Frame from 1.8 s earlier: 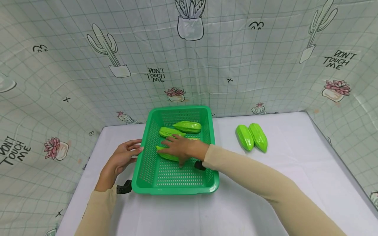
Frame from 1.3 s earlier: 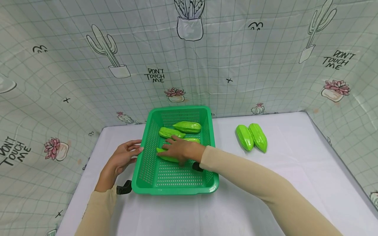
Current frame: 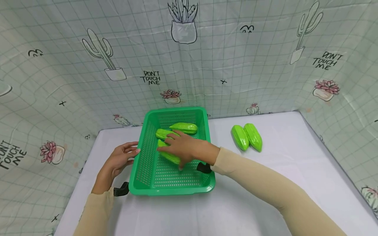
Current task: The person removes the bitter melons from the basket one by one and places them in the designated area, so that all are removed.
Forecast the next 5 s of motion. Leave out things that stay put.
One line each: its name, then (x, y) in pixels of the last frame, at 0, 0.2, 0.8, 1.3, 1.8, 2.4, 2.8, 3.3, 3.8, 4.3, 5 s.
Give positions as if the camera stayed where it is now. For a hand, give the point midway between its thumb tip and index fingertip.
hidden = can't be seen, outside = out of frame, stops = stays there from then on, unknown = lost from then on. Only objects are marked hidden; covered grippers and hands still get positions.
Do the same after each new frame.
green bitter melon: (169, 153) (173, 150) (190, 143) (207, 141) (223, 144) (237, 144) (245, 143) (255, 141) (262, 136) (267, 134) (269, 135)
right hand: (170, 159) (173, 157) (187, 150) (202, 148) (216, 148) (230, 147) (238, 146) (248, 143) (256, 138) (263, 134) (264, 135)

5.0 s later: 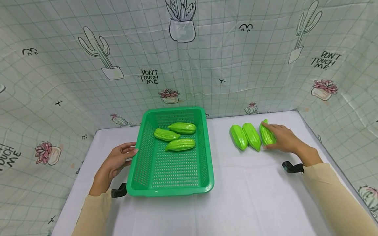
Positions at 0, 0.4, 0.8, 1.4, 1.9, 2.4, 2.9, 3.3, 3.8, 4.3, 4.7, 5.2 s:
right hand: (263, 135) (261, 136) (262, 136) (260, 132) (248, 132) (235, 134) (223, 136) (214, 137) (200, 141) (188, 145) (181, 146) (178, 149)

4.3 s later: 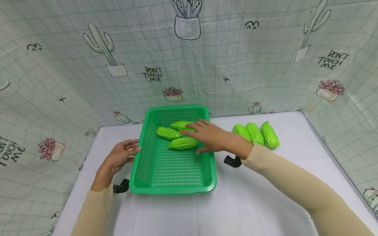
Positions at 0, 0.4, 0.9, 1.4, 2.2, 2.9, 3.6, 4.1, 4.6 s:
green bitter melon: (183, 143) (183, 143) (183, 143) (181, 144) (182, 146) (184, 149) (181, 149) (184, 143) (196, 141)
right hand: (191, 143) (184, 144) (181, 148) (180, 150) (180, 152) (184, 153) (181, 154) (182, 148) (192, 144)

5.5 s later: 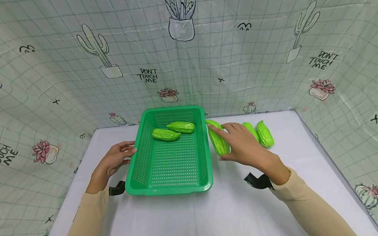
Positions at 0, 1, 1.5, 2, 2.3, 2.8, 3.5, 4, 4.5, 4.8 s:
green bitter melon: (219, 139) (237, 153) (242, 160) (245, 164) (246, 164) (245, 164) (241, 169) stops
right hand: (216, 143) (236, 156) (241, 161) (242, 166) (242, 167) (242, 168) (241, 160) (235, 151) (225, 143) (219, 141)

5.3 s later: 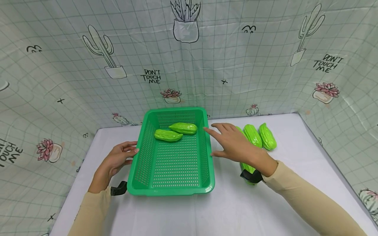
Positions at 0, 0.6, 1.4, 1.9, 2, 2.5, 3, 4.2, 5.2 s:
green bitter melon: (168, 136) (168, 136) (168, 136) (168, 136) (168, 136) (168, 136) (167, 135) (168, 139) (171, 145)
right hand: (209, 142) (195, 139) (185, 135) (180, 133) (178, 133) (172, 137) (169, 141) (168, 144) (171, 149)

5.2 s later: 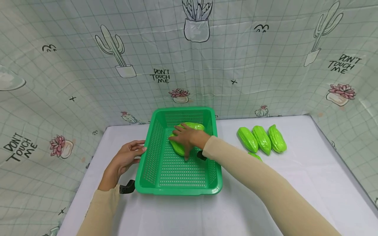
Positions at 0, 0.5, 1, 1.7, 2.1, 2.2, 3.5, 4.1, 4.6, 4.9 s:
green bitter melon: (178, 145) (180, 148) (185, 147) (201, 144) (214, 144) (215, 144) (248, 153) (254, 158) (257, 162) (260, 163)
right hand: (178, 149) (179, 150) (183, 151) (200, 148) (213, 149) (215, 149) (245, 157) (251, 161) (254, 164) (257, 164)

